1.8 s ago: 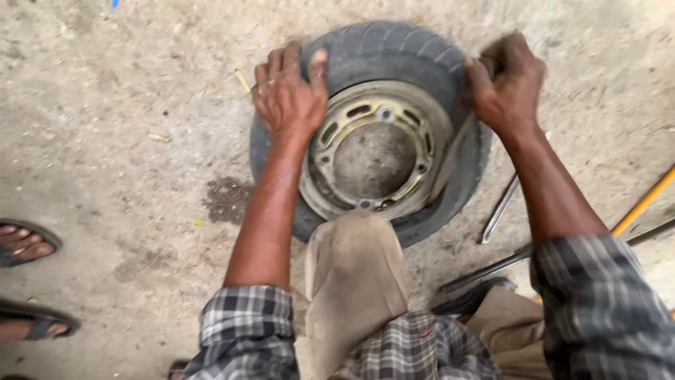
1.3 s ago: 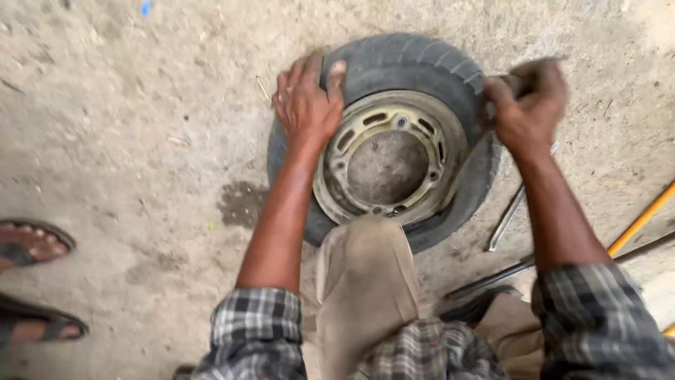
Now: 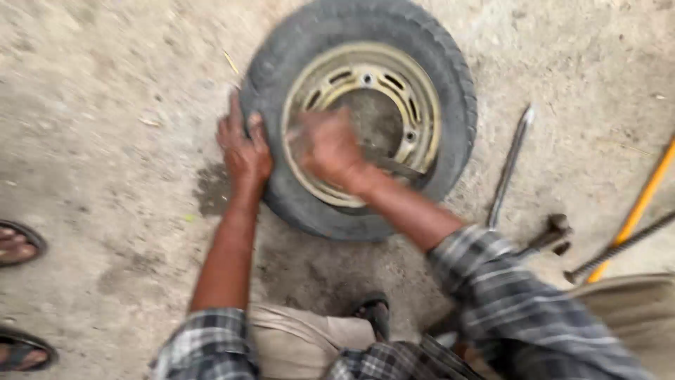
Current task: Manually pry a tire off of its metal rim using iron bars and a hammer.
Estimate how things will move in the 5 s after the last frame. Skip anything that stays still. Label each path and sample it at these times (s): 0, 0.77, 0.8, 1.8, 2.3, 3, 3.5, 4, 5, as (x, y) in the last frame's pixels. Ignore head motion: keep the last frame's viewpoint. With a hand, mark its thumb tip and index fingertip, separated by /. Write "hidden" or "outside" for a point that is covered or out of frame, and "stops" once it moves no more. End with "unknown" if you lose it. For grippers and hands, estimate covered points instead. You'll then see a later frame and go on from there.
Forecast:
black tire on metal rim: (359, 121) (354, 129) (356, 124) (351, 123) (353, 118) (367, 132) (362, 99) stops
dark rusty flat iron bar: (378, 161) hidden hidden (398, 127) (387, 91) (376, 102) (330, 92) (357, 90) (362, 104)
shiny steel tire lever: (510, 167) (510, 167) (510, 167) (510, 167) (510, 167) (510, 167) (510, 167) (499, 124) (474, 182)
left hand: (258, 103)/(234, 80) (259, 115)/(232, 91) (257, 113)/(228, 88) (248, 102)/(218, 76) (238, 76)/(210, 49) (414, 94)/(354, 53) (358, 80)/(304, 73) (399, 96)/(370, 70) (461, 188)/(463, 179)
right hand: (332, 121)/(330, 106) (361, 63)/(367, 51) (354, 69)/(361, 59) (360, 48)/(379, 47) (462, 78)/(485, 71) (414, 139)/(432, 140) (426, 124)/(438, 121) (469, 139)/(465, 143) (476, 208)/(474, 186)

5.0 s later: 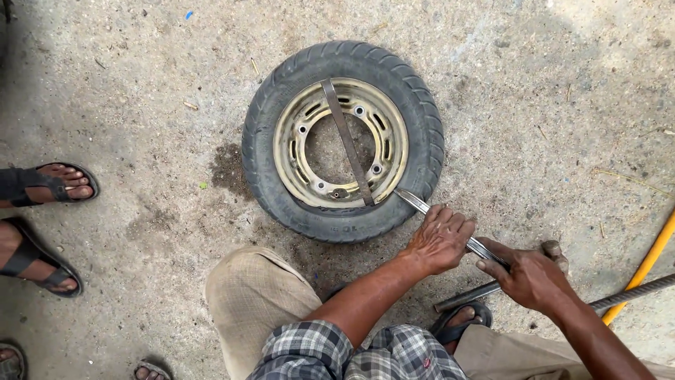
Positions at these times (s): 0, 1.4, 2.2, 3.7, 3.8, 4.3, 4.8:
shiny steel tire lever: (459, 232) (485, 231) (491, 227) (472, 223) (478, 224) (467, 223) (446, 203)
claw hammer with metal handle: (501, 283) (507, 296) (587, 357) (537, 335) (546, 327) (481, 261) (481, 261)
left hand: (463, 239)/(468, 230) (505, 255)/(493, 243) (509, 248)/(492, 234) (488, 244)/(476, 229) (491, 248)/(476, 235) (498, 251)/(492, 234) (303, 122)/(258, 90)
right hand: (479, 262)/(483, 238) (512, 284)/(516, 285) (594, 328)/(616, 308) (535, 315)/(562, 295) (527, 302)/(552, 285) (569, 228)/(539, 208) (526, 215)/(517, 215)

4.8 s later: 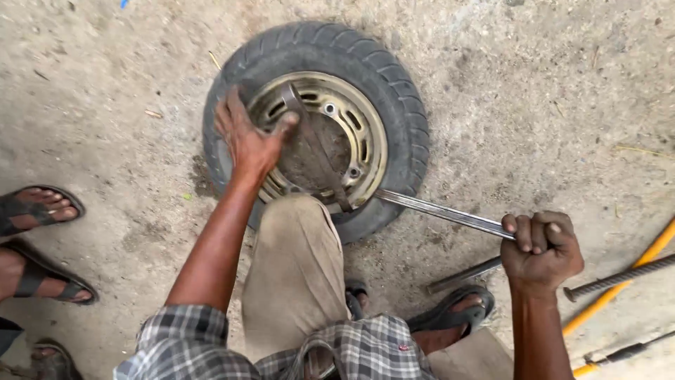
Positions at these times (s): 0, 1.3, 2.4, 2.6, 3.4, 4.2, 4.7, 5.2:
black tire on metal rim: (315, 135) (351, 151) (343, 150) (349, 142) (349, 134) (350, 134) (345, 139) (352, 136)
dark rusty flat iron bar: (317, 148) (317, 148) (317, 148) (317, 148) (317, 148) (317, 148) (410, 157) (301, 164)
shiny steel tire lever: (464, 218) (466, 255) (383, 166) (345, 152) (547, 257) (494, 213) stops
left hand: (300, 122)/(247, 87) (314, 103)/(279, 70) (318, 105)/(276, 53) (321, 101)/(278, 49) (319, 90)/(270, 41) (287, 118)/(237, 88) (293, 122)/(245, 94) (293, 125)/(244, 95)
right hand: (563, 233)/(551, 234) (534, 311)/(522, 304) (384, 145)/(367, 147) (315, 101)/(312, 101) (632, 269)/(629, 264) (388, 140)/(366, 121) (444, 111)/(440, 98) (320, 108)/(305, 113)

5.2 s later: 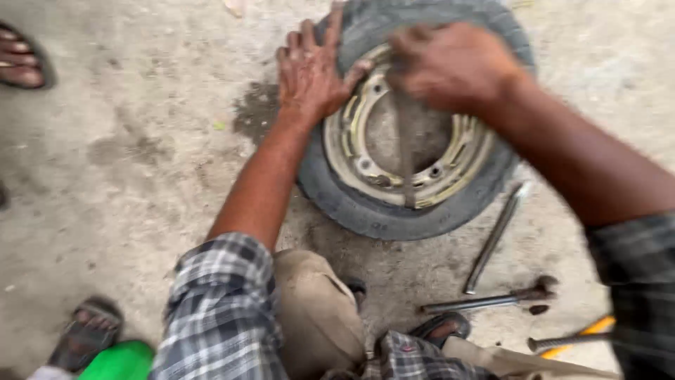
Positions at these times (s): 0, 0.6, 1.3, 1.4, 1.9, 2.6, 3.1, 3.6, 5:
black tire on metal rim: (411, 119) (411, 110) (410, 125) (403, 128) (399, 122) (425, 140) (411, 142) (406, 139) (424, 129)
dark rusty flat iron bar: (405, 132) (483, 150) (449, 181) stops
shiny steel tire lever: (497, 239) (497, 239) (497, 239) (497, 239) (497, 239) (497, 236) (503, 256) (477, 227) (504, 167)
left hand: (362, 74)/(329, 5) (367, 68)/outside (366, 77)/(329, 10) (366, 78)/(331, 9) (355, 81)/(310, 14) (372, 99)/(354, 23) (360, 103)/(334, 32) (354, 104)/(329, 33) (361, 92)/(340, 20)
right hand: (433, 79)/(401, 73) (529, 98)/(544, 86) outside (560, 15)/(576, 8) (465, 177)/(500, 157) (476, 253)/(492, 252) (502, 280)/(495, 277) (492, 256)/(482, 266) (508, 211)/(504, 217)

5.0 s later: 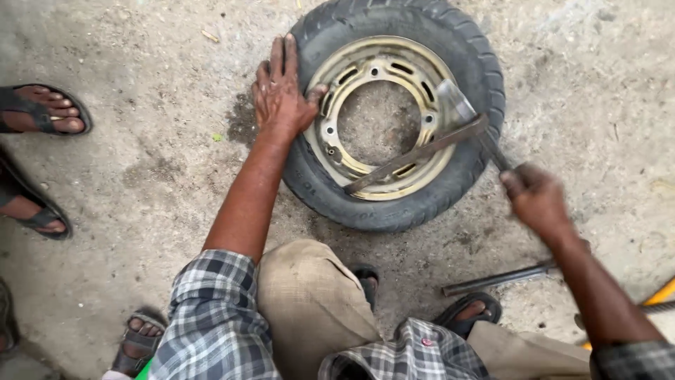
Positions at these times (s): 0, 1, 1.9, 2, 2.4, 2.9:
shiny steel tire lever: (485, 137) (472, 119) (501, 208) (515, 217) (496, 197) (496, 197)
claw hammer with metal handle: (512, 275) (512, 275) (512, 275) (512, 275) (511, 282) (534, 294)
right hand: (487, 181)/(488, 188) (480, 168)/(489, 172) (508, 234)/(510, 254) (514, 246)/(509, 259) (527, 260)/(549, 271) (537, 276)/(544, 275)

